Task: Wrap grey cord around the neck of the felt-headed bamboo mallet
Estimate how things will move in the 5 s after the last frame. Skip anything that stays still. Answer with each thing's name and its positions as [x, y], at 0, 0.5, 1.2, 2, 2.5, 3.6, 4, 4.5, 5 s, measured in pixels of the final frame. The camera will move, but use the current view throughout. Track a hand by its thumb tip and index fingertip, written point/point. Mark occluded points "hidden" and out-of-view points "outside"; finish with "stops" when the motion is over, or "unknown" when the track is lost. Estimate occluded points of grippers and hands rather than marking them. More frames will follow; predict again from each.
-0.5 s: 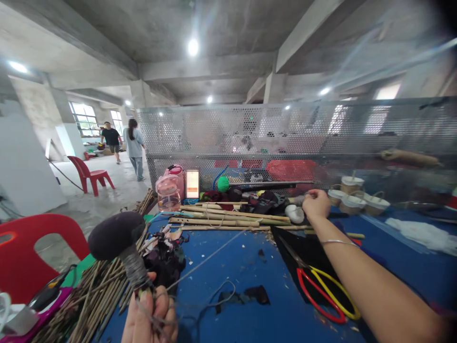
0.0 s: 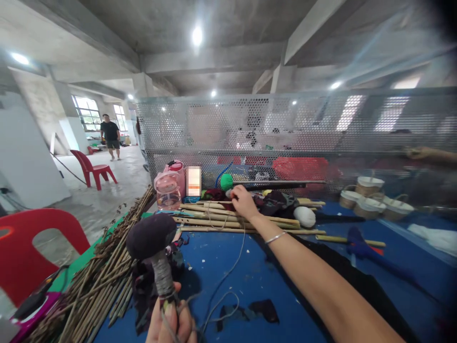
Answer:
felt-headed bamboo mallet: hidden [182, 267] outside outside [228, 334] outside outside outside [233, 307]
grey cord: [238, 253] [223, 268] outside outside outside outside outside outside outside
right hand: [236, 197]/[232, 197] [211, 210]/[207, 209] outside/[358, 337] outside outside outside outside outside [227, 311]/[231, 317]

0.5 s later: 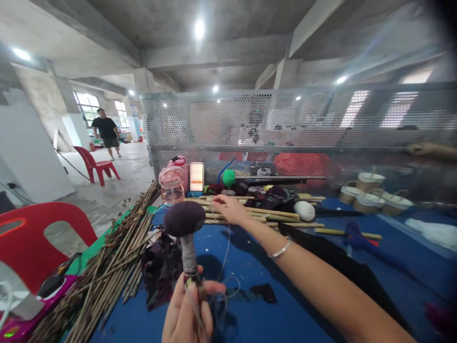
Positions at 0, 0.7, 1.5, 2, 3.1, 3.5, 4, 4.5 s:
felt-headed bamboo mallet: [189, 252] [214, 326] [252, 317] [231, 309] [245, 329] [238, 320] [235, 317] [235, 288]
grey cord: [226, 254] outside outside outside outside outside outside outside
left hand: [200, 281]/[203, 271] outside [245, 339]/[252, 327] [238, 337]/[234, 340] outside/[247, 326] outside/[239, 330] outside/[241, 336] [237, 310]/[230, 290]
right hand: [214, 203]/[210, 203] outside/[348, 311] [266, 338]/[255, 333] [269, 339]/[264, 342] outside outside [244, 322]/[242, 323] [230, 290]/[233, 296]

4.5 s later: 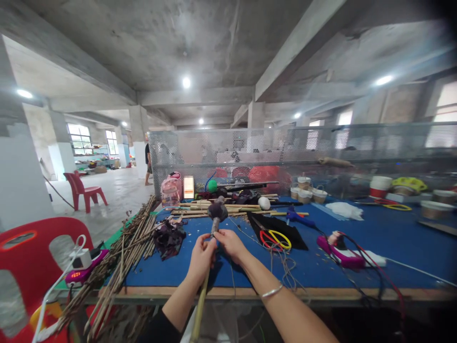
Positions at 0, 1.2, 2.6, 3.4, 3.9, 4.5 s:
left hand: [215, 238]/[213, 237] [219, 241]/[218, 245] [220, 243]/[222, 249] [221, 245]/[215, 243] stops

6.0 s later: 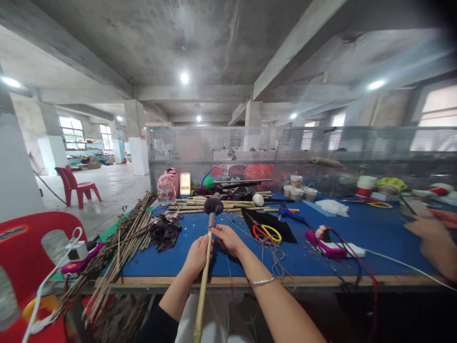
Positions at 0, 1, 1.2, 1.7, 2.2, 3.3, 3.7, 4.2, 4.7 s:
left hand: [210, 234]/[214, 244] [215, 236]/[215, 243] [217, 239]/[213, 241] [216, 238]/[213, 238] [212, 235]/[213, 241] [214, 238]/[209, 232] [217, 239]/[204, 229] [218, 242]/[210, 231] [213, 236]/[204, 229]

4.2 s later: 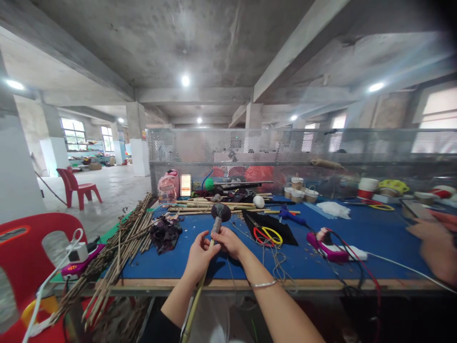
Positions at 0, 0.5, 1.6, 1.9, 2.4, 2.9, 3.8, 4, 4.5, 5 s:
left hand: [218, 244]/[210, 233] [213, 238]/[205, 230] [214, 240]/[201, 230] [212, 238]/[205, 232] [213, 239]/[207, 234] [215, 243]/[213, 244] [213, 238]/[209, 237] [216, 241]/[206, 234] stops

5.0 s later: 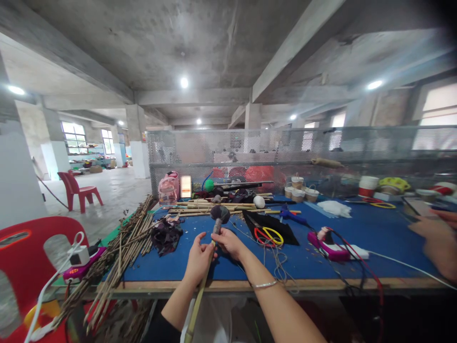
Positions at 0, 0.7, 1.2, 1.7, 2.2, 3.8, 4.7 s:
felt-headed bamboo mallet: [216, 232] [211, 234] [204, 234] [208, 234] [213, 236] [215, 232] [210, 232]
grey cord: [232, 259] [230, 257] [246, 270] [223, 249] [226, 244] hidden [222, 261]
right hand: [210, 234]/[215, 236] [205, 234]/[209, 238] [204, 302]/[202, 290] [219, 237]/[221, 236] [215, 238]/[218, 244] unknown

